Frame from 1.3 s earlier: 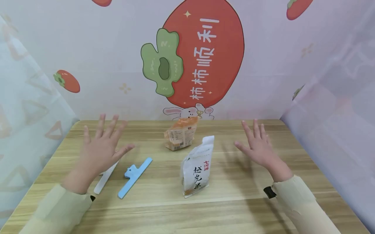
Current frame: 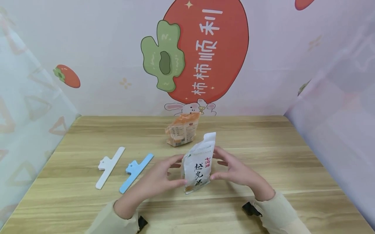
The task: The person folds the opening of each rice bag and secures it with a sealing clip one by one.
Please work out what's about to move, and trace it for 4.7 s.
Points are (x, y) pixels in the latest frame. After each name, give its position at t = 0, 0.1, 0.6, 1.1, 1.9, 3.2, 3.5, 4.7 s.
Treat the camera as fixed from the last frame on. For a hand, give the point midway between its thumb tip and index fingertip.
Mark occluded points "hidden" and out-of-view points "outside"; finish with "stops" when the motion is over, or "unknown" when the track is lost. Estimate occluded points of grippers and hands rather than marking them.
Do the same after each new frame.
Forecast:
white rice bag: (199, 166) (199, 166) (199, 167) (196, 174) (194, 181) stops
left hand: (188, 169) (190, 170) (191, 172) (186, 180) (181, 171) (178, 174) (178, 174) (182, 174)
right hand: (209, 163) (207, 164) (205, 168) (202, 179) (202, 175) (189, 167) stops

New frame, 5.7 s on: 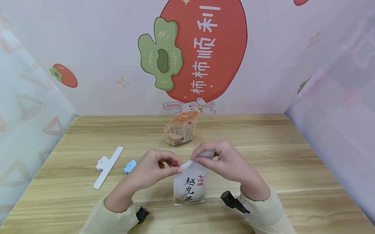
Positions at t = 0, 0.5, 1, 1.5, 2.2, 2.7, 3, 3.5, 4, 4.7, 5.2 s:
left hand: (182, 171) (183, 172) (191, 170) (193, 171) (184, 176) (182, 179) (180, 180) (181, 179) (178, 179) (138, 153) (133, 160)
right hand: (194, 162) (197, 163) (198, 165) (198, 167) (197, 170) (192, 172) (188, 175) stops

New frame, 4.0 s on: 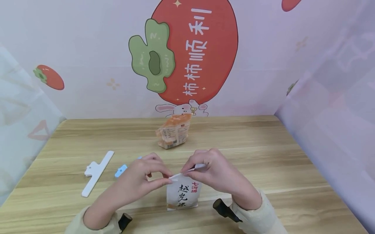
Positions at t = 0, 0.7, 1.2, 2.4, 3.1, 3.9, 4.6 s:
blue sealing clip: (122, 172) (122, 172) (122, 172) (124, 183) (125, 175) (135, 168) (136, 182)
left hand: (171, 183) (129, 157) (124, 165) (121, 173) (128, 168) (136, 166) (143, 179)

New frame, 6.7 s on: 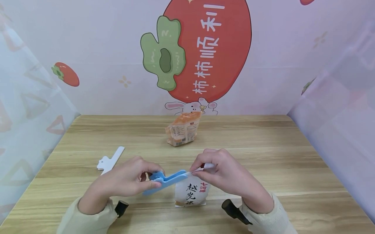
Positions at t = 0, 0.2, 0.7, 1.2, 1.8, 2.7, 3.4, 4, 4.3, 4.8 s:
blue sealing clip: (163, 181) (163, 181) (166, 179) (167, 178) (173, 178) (178, 176) (180, 174) (186, 171) (191, 169) (192, 169)
left hand: (161, 187) (162, 186) (165, 184) (166, 184) (171, 182) (175, 181) (179, 177) (184, 174) (188, 173) (190, 171)
right hand: (192, 177) (192, 177) (194, 174) (198, 173) (197, 175) (211, 178) (207, 176) (205, 175) stops

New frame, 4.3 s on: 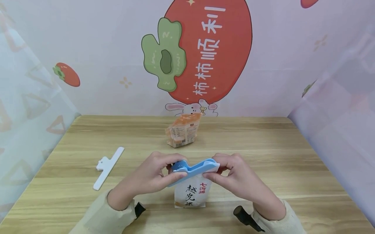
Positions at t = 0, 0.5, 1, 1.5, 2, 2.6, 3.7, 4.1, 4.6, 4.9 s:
white rice bag: (192, 186) (192, 187) (192, 188) (193, 187) (193, 187) (194, 185) (209, 170) (216, 164) (224, 155) (228, 149)
blue sealing clip: (190, 170) (192, 170) (192, 171) (193, 171) (193, 171) (193, 168) (210, 153) (218, 145) (226, 136) (229, 131)
left hand: (187, 174) (189, 172) (185, 177) (176, 182) (175, 190) (181, 193) (196, 175) (203, 169) (211, 159) (215, 153)
right hand: (203, 177) (203, 177) (205, 178) (201, 190) (198, 194) (200, 192) (215, 175) (223, 169) (230, 159) (234, 153)

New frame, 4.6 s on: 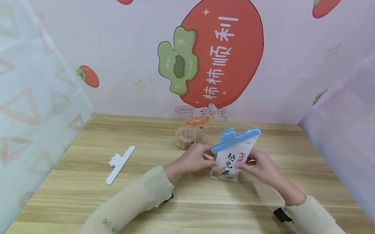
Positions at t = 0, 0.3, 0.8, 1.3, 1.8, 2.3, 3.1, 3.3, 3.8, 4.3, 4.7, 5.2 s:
white rice bag: (231, 158) (235, 152) (240, 147) (243, 142) (245, 140) (247, 140) stops
blue sealing clip: (234, 140) (238, 135) (244, 129) (248, 125) (250, 123) stops
left hand: (219, 161) (223, 156) (229, 150) (232, 145) (234, 141) (235, 141) (226, 148) (217, 147) (188, 142) (169, 133) (170, 134) (178, 136)
right hand: (238, 162) (242, 156) (246, 151) (251, 146) (253, 143) (254, 141) (266, 141) (271, 141) (254, 140) (227, 139) (214, 138) (207, 135)

